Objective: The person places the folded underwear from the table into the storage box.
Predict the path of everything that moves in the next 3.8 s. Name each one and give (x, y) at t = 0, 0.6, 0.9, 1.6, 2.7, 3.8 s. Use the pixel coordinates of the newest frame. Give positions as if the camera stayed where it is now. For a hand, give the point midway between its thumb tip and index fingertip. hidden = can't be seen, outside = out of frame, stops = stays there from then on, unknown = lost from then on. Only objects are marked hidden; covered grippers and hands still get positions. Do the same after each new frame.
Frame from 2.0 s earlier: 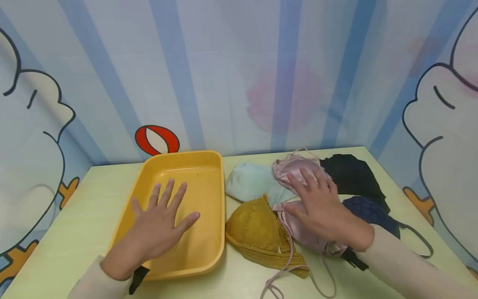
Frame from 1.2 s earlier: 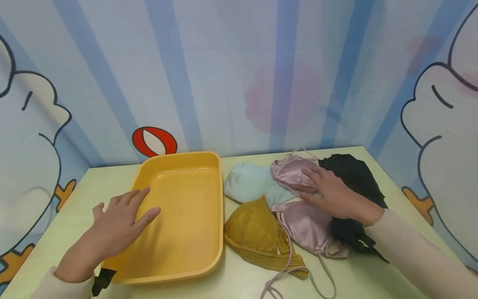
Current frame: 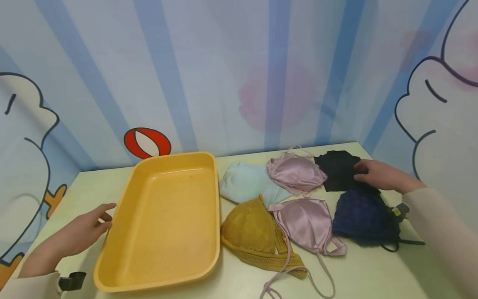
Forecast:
navy blue lace bra: (364, 218) (364, 218) (362, 218) (360, 218) hidden (277, 165)
right hand: (344, 171) (357, 193) (357, 198) (357, 195) (348, 172) (298, 159)

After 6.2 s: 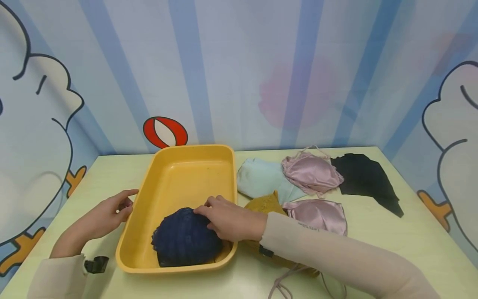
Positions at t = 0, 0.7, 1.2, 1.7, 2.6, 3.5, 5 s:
right hand: (202, 214) (200, 221) (224, 200) (254, 190) (302, 191) (326, 201) (323, 205)

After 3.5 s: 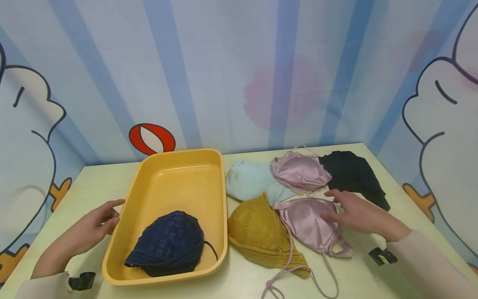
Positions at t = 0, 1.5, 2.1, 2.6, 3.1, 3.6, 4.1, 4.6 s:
pink satin bra: (310, 223) (308, 218) (310, 203) (314, 190) (315, 174) (310, 142) (285, 103) (225, 82)
right hand: (314, 200) (312, 204) (320, 196) (324, 187) (326, 175) (326, 145) (309, 109) (255, 91)

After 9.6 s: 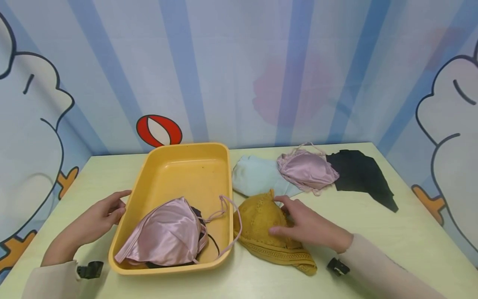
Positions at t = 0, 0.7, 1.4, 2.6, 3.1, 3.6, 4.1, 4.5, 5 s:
mustard yellow lace bra: (265, 228) (266, 225) (267, 218) (245, 183) (210, 192) (181, 196) (159, 214) (155, 227) (162, 236)
right hand: (268, 208) (263, 209) (269, 209) (260, 184) (227, 192) (201, 194) (177, 209) (168, 219) (174, 217)

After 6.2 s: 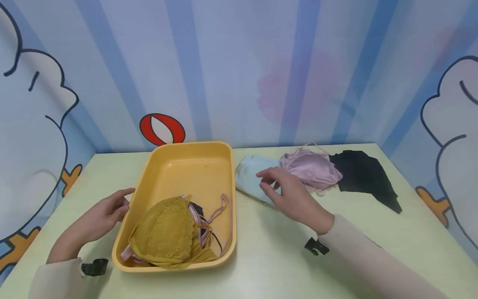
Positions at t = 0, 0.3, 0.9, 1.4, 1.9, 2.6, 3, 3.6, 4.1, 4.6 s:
black folded underwear: (361, 173) (361, 173) (361, 173) (361, 173) (361, 173) (359, 171) (360, 171) (364, 165) (368, 150) (355, 141)
right hand: (256, 180) (279, 171) (324, 158) (345, 158) (358, 160) (356, 162) (355, 164) (362, 155) (367, 142) (354, 134)

